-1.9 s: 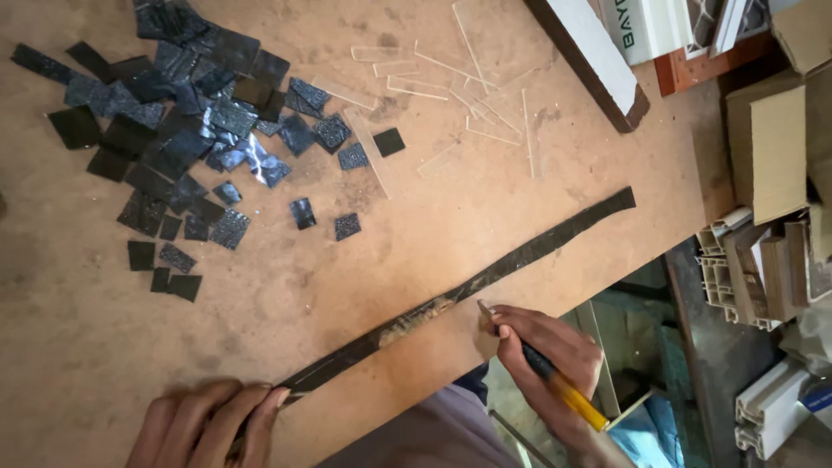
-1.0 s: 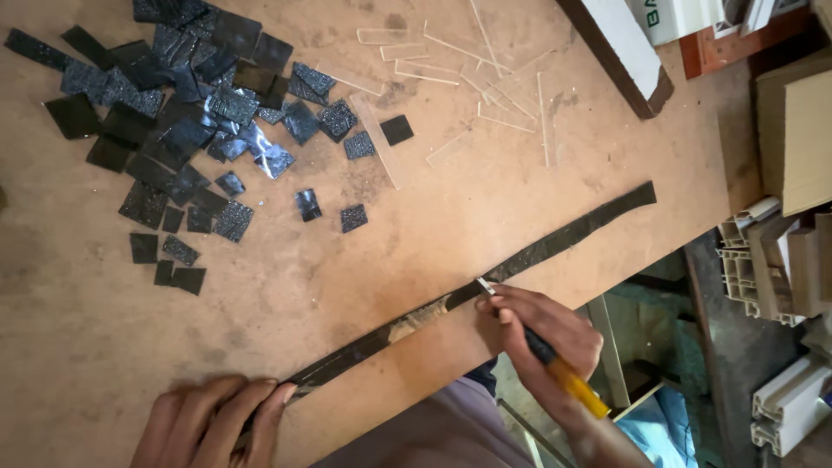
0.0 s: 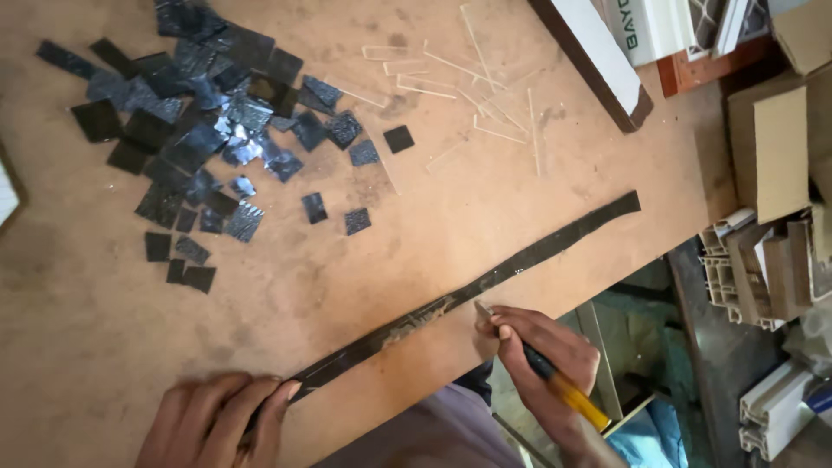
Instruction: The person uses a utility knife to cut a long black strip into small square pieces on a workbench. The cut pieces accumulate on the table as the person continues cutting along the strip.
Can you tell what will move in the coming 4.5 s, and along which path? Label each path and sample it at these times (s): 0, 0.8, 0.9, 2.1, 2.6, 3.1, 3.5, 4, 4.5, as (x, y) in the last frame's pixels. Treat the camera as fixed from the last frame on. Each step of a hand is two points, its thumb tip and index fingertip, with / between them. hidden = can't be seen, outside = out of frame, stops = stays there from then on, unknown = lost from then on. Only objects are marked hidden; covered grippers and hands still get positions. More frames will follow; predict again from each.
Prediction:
yellow and black handled cutter: (545, 369) (530, 371) (533, 378) (518, 379) (557, 370) (565, 369) (563, 359) (565, 343) (569, 354)
long black strip: (277, 396) (274, 391) (275, 395) (279, 397) (301, 377) (308, 373) (333, 380) (333, 390) (324, 387)
left hand: (282, 393)/(268, 383) (283, 381)/(265, 376) (288, 381)/(271, 374) (288, 389)/(269, 379) (208, 443)/(178, 423) (190, 458)/(180, 450) (272, 428)/(264, 416) (287, 424)/(272, 410) (289, 406)/(277, 396)
right hand: (502, 324)/(493, 317) (492, 331)/(485, 323) (493, 327)/(486, 320) (481, 338)/(476, 324) (519, 323)/(513, 318) (526, 323)/(521, 317) (526, 314)/(522, 310) (528, 302)/(524, 293) (533, 307)/(528, 299)

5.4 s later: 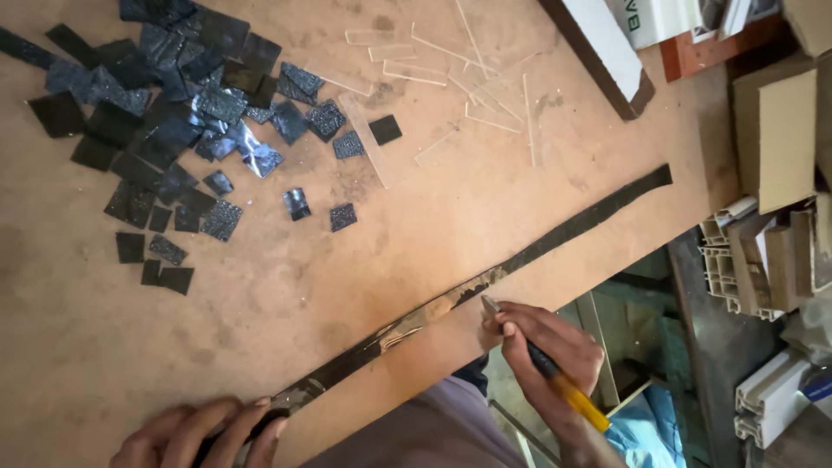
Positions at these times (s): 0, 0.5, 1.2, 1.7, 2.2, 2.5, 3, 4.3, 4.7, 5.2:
yellow and black handled cutter: (546, 367) (532, 361) (530, 374) (524, 370) (523, 385) (511, 374) (511, 390) (524, 363) (528, 385) (504, 373)
long black strip: (306, 390) (303, 397) (303, 396) (299, 397) (294, 404) (293, 399) (295, 401) (300, 396) stops
left hand: (267, 416)/(252, 406) (276, 423)/(257, 411) (277, 423)/(260, 407) (274, 419)/(258, 406) (275, 424)/(260, 410) (275, 425)/(257, 407) (279, 427)/(260, 411) (283, 420)/(263, 404) stops
right hand: (508, 322)/(502, 314) (497, 314)/(490, 306) (491, 329)/(486, 322) (486, 323)/(480, 312) (482, 337)/(478, 330) (474, 330)/(469, 320) (471, 345)/(467, 333) (484, 317)/(475, 310) (482, 339)/(479, 328) (464, 328)/(460, 316)

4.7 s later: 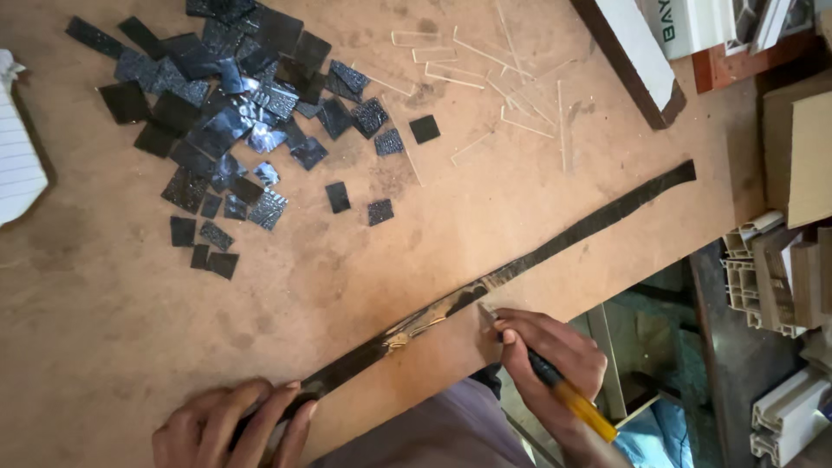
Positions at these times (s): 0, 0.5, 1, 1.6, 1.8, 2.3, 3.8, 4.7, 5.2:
yellow and black handled cutter: (549, 373) (526, 360) (533, 369) (512, 375) (514, 387) (498, 381) (539, 393) (563, 352) (561, 321)
long black strip: (321, 382) (322, 379) (326, 381) (321, 379) (320, 376) (315, 382) (327, 369) (383, 337) (382, 342)
left hand: (305, 397)/(288, 384) (306, 398)/(288, 381) (308, 399)/(288, 385) (308, 395)/(289, 379) (307, 395)/(288, 379) (308, 397)/(291, 380) (328, 383)/(310, 370) (351, 369)/(331, 355) (353, 373)/(336, 353)
right hand: (503, 327)/(501, 316) (486, 315)/(483, 303) (494, 318)/(492, 307) (471, 326)/(469, 313) (472, 343)/(475, 328) (459, 330)/(455, 320) (488, 375)/(499, 342) (525, 336)/(526, 307) (525, 294)/(522, 273)

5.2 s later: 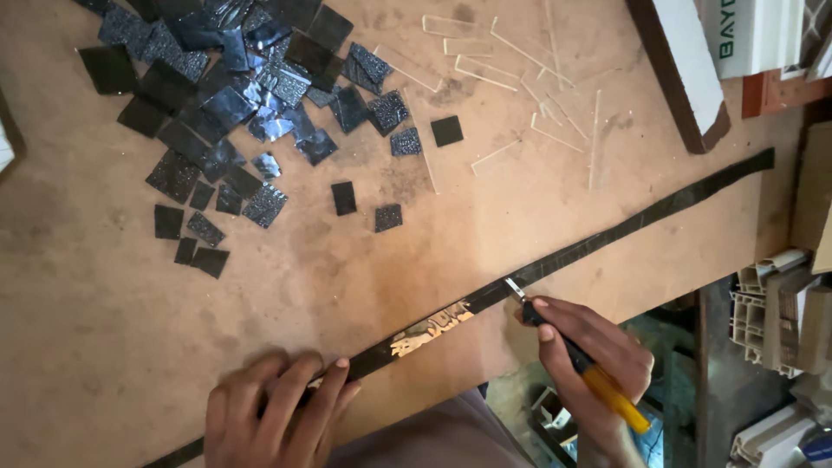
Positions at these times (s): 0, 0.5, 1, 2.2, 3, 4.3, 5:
yellow and black handled cutter: (578, 358) (574, 363) (565, 369) (547, 383) (538, 402) (530, 385) (531, 385)
long black strip: (383, 354) (379, 355) (373, 356) (369, 350) stops
right hand: (542, 323)/(542, 301) (538, 321)/(539, 306) (531, 329)/(531, 311) (514, 340)/(513, 322) (508, 355)/(503, 337) (495, 338)/(493, 320) (497, 339)/(493, 320)

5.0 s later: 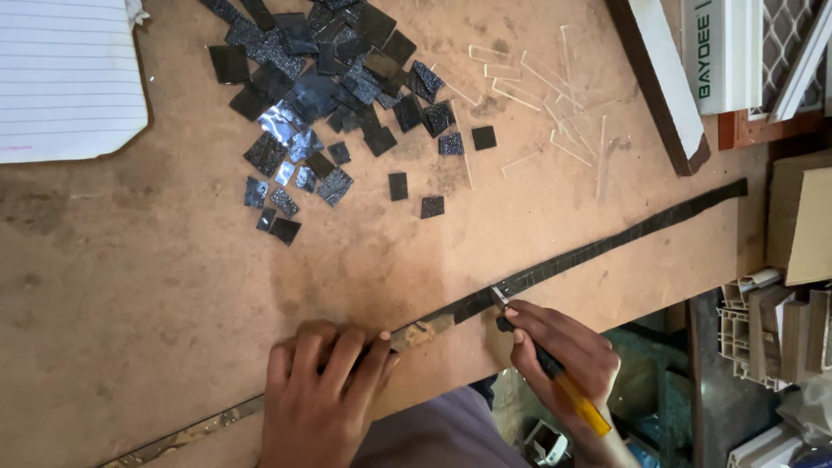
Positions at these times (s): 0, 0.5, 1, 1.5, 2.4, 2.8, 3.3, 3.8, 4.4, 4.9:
yellow and black handled cutter: (551, 365) (558, 382) (533, 368) (518, 375) (541, 368) (513, 369) (486, 373) (511, 379) (487, 384) (510, 350)
long black strip: (400, 339) (401, 336) (475, 326) stops
left hand: (393, 358)/(380, 335) (394, 357)/(384, 333) (482, 431)/(461, 351) (475, 392)/(464, 363) (476, 396)/(477, 373) (454, 389)/(474, 392) (449, 384)/(438, 378) (479, 391)/(470, 384) (451, 398)/(421, 390) (368, 377)/(437, 374)
right hand: (518, 326)/(515, 307) (522, 350)/(516, 330) (520, 372)/(497, 308) (603, 398)/(505, 298) (496, 374)/(505, 330) (478, 380)/(485, 339) (458, 377)/(460, 349) (479, 376)/(487, 350) (474, 375)/(477, 363) (490, 349)/(495, 323)

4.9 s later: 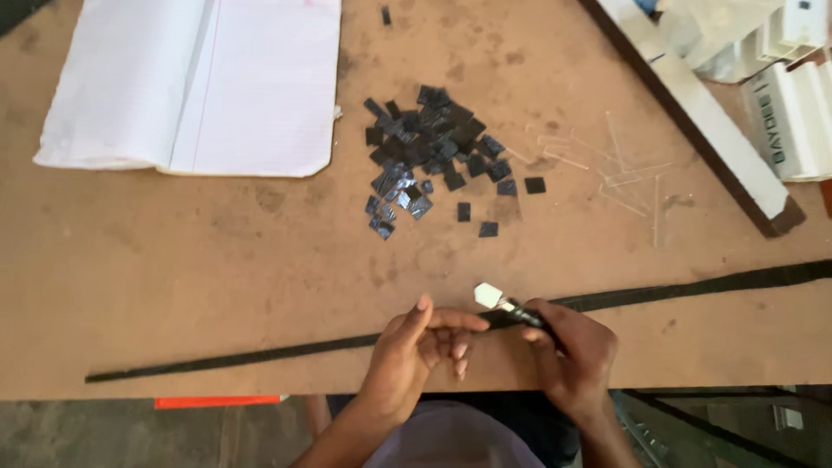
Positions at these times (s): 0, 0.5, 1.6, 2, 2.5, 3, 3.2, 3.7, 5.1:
yellow and black handled cutter: (543, 329) (553, 321) (542, 406) (574, 408) (611, 388) (641, 387) (637, 381) (633, 376) (634, 403)
long black strip: (523, 313) (523, 313) (523, 313) (523, 313) (523, 313) (509, 322) stops
left hand: (420, 295)/(478, 332) (465, 323)/(459, 333) (474, 385)/(488, 372) (495, 377)/(504, 378) (541, 361)/(537, 343) (500, 348)/(490, 333) (498, 344)/(490, 331) (494, 344)/(490, 326) (483, 355)/(492, 321)
right hand: (524, 323)/(532, 304) (541, 320)/(549, 299) (538, 423)/(542, 370) (604, 438)/(588, 388) (597, 376)/(585, 361) (619, 356)/(616, 344) (617, 353)/(611, 344) (612, 347)/(606, 337) (606, 365)/(598, 356)

